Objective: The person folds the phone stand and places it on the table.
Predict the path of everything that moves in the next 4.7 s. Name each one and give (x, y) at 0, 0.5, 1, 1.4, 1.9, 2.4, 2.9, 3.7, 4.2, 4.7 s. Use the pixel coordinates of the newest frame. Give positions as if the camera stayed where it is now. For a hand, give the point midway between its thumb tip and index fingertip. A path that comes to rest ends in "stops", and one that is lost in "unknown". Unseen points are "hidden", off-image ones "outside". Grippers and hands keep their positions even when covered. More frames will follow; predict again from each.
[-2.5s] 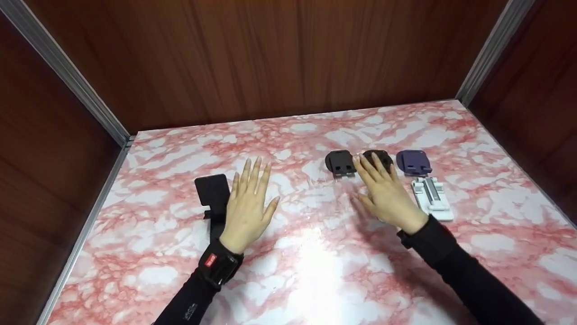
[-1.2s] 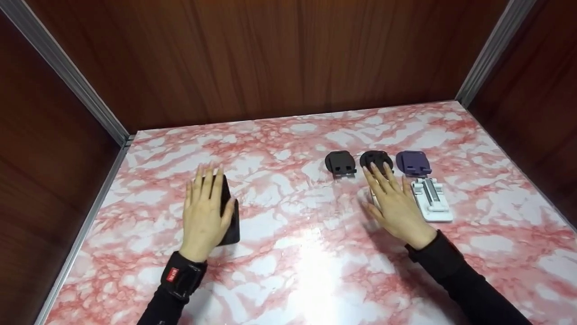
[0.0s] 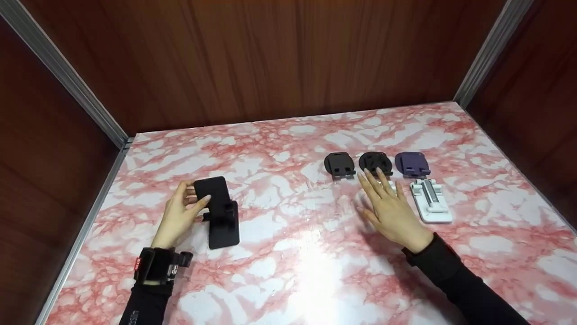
black folding phone stand: (220, 211) (220, 211) (231, 213) (252, 212) (285, 207) (310, 199) (326, 197) (327, 193) (330, 192) (333, 191)
left hand: (211, 187) (213, 192) (224, 193) (246, 192) (280, 188) (306, 179) (322, 176) (320, 174) (322, 173) (325, 170)
right hand: (365, 188) (363, 190) (362, 191) (360, 192) (353, 195) (345, 203) (342, 212) (343, 215) (343, 213) (348, 209)

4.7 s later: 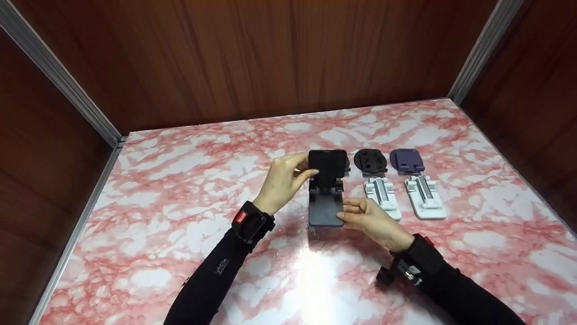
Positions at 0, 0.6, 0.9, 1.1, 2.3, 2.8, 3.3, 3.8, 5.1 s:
black folding phone stand: (326, 188) (328, 188) (328, 189) (329, 189) (336, 197) (333, 195) stops
left hand: (319, 168) (321, 163) (321, 163) (322, 164) (328, 181) (328, 180) (328, 182) (328, 186) (322, 185)
right hand: (343, 207) (343, 205) (347, 204) (345, 204) (346, 203) (351, 189) (351, 190) (351, 193) (349, 195)

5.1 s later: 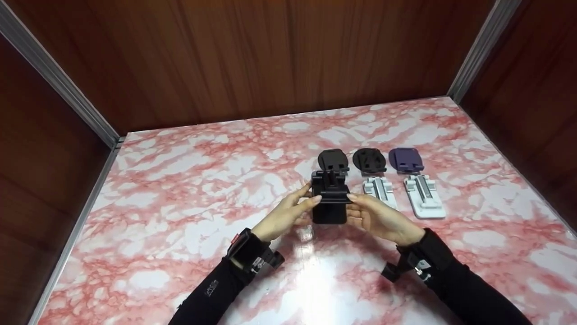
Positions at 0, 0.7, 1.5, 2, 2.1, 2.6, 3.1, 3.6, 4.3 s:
left hand: (320, 185) (320, 188) (319, 191) (319, 193) (319, 193) (320, 195) stops

